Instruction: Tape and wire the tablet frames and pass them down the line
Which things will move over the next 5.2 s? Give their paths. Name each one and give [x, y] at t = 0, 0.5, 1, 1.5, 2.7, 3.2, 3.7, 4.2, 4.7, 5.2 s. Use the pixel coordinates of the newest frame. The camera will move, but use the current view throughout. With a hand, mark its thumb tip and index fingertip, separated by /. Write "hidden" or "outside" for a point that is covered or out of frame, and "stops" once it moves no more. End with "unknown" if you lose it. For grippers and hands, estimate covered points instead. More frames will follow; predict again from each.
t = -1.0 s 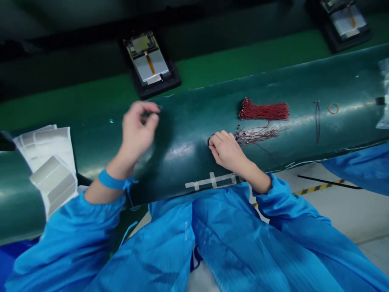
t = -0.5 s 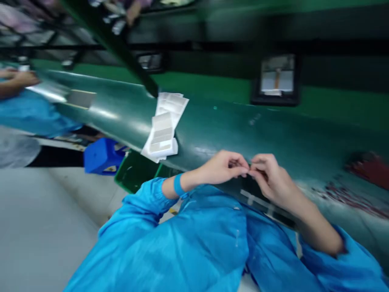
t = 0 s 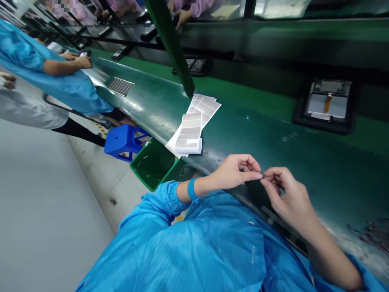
open tablet frame in black tray: [193, 66] [193, 66] [193, 66] [199, 64] [272, 159] [275, 164] stops
left hand: [272, 184]/[259, 173] [257, 159]/[250, 150] [213, 84]/[209, 77] [216, 74]/[208, 69] [278, 154]/[276, 148] [240, 170]/[242, 161] [272, 185]/[266, 187] [246, 173]/[246, 173] [246, 190]/[251, 189] [251, 196]/[262, 196]
right hand: [263, 179]/[265, 178] [255, 170]/[255, 174] [255, 167]/[252, 171] [257, 163]/[256, 165] [307, 211]/[308, 217] [306, 169]/[306, 172] [275, 186]/[275, 191] [272, 191]/[267, 195] [270, 197]/[265, 200] [270, 197]/[265, 199]

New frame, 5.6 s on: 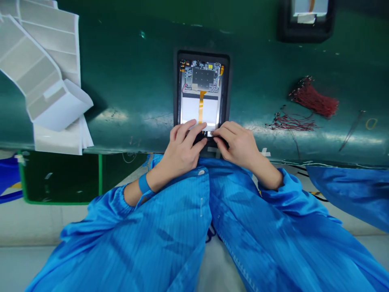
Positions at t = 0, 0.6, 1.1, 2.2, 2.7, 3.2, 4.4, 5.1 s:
curled sheet of grey tape strips: [44, 79] [27, 80] [63, 115] hidden [63, 102] [78, 86] stops
grey tape strip: hidden hidden hidden [90, 132] [129, 91] [194, 135] [189, 134] [193, 135]
left hand: [196, 147]/[205, 141] [76, 122]/[56, 112] [73, 153]/[27, 137] unknown
right hand: [215, 138]/[212, 138] [166, 122]/[162, 124] [98, 119]/[79, 99] [91, 118]/[91, 119] [130, 92]/[144, 97] [198, 133]/[201, 137] [198, 133]/[198, 136] [209, 136]/[204, 138]

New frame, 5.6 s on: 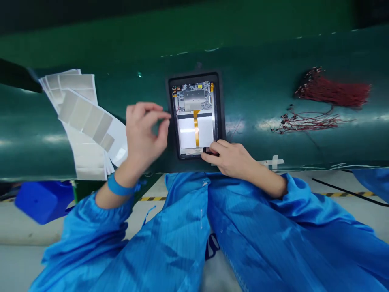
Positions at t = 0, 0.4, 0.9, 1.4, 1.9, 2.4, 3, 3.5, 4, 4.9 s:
open tablet frame in black tray: [196, 117] [196, 117] [196, 117] [196, 117] [195, 117] [202, 50] outside stops
curled sheet of grey tape strips: [96, 126] [96, 126] [96, 126] [96, 126] [96, 126] [96, 126] [96, 126] [101, 129] [108, 134] [113, 155]
left hand: [170, 121]/[171, 120] [178, 88]/[173, 89] [170, 88]/[171, 87] [161, 79]/[156, 75] [142, 80]/[132, 78] [150, 69]/[134, 74] [146, 70]/[132, 71] [143, 156]/[120, 138] [120, 171]/[100, 156] [109, 165]/[85, 147]
right hand: [215, 156]/[203, 156] [213, 156]/[204, 156] [213, 156]/[205, 157] [214, 156]/[206, 157] [212, 158]/[211, 162] [213, 90]/[212, 86] [217, 86]/[215, 83] [224, 134]/[222, 138] [138, 142]/[132, 131] [124, 158]/[115, 151]

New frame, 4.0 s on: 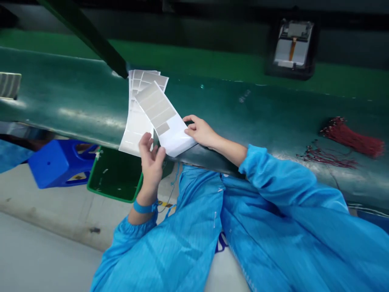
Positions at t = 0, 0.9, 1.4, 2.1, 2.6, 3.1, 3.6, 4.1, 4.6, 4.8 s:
curled sheet of grey tape strips: [165, 119] [170, 134] [170, 113] hidden hidden hidden hidden hidden hidden hidden
thick bundle of red wires: [353, 138] [353, 138] [353, 138] [353, 138] [337, 130] [337, 130] [336, 129] [350, 125] [360, 124] [359, 125]
small bunch of loose red wires: [328, 157] [328, 157] [328, 157] [314, 156] [327, 156] stops
left hand: [167, 149]/[152, 134] [168, 140]/[151, 122] unknown
right hand: [184, 132]/[181, 123] [179, 139]/[173, 132] [272, 147]/[266, 143] [324, 159]/[313, 156] [338, 132]/[339, 124] [358, 124]/[339, 125] [338, 128]/[334, 127] [365, 121]/[352, 128] [388, 118]/[363, 128] [386, 119]/[358, 126]

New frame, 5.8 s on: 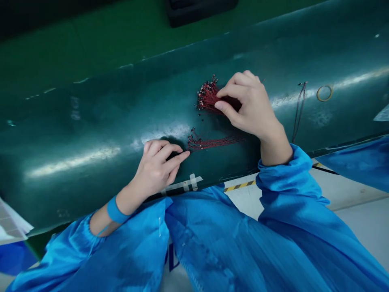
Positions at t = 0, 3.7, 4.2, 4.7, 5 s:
thick bundle of red wires: [218, 97] [222, 113] stops
clear plastic bag of red wires: hidden hidden hidden outside [83, 192]

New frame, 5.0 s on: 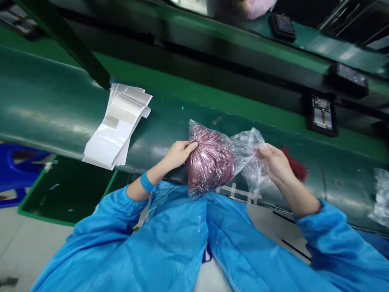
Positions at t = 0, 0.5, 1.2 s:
clear plastic bag of red wires: [216, 159] [213, 155] [210, 153]
left hand: [198, 143]/[192, 154] [188, 134]/[186, 148] [188, 125]/[185, 128]
right hand: [256, 148]/[257, 149] [271, 147]/[254, 151] [270, 143]/[259, 148]

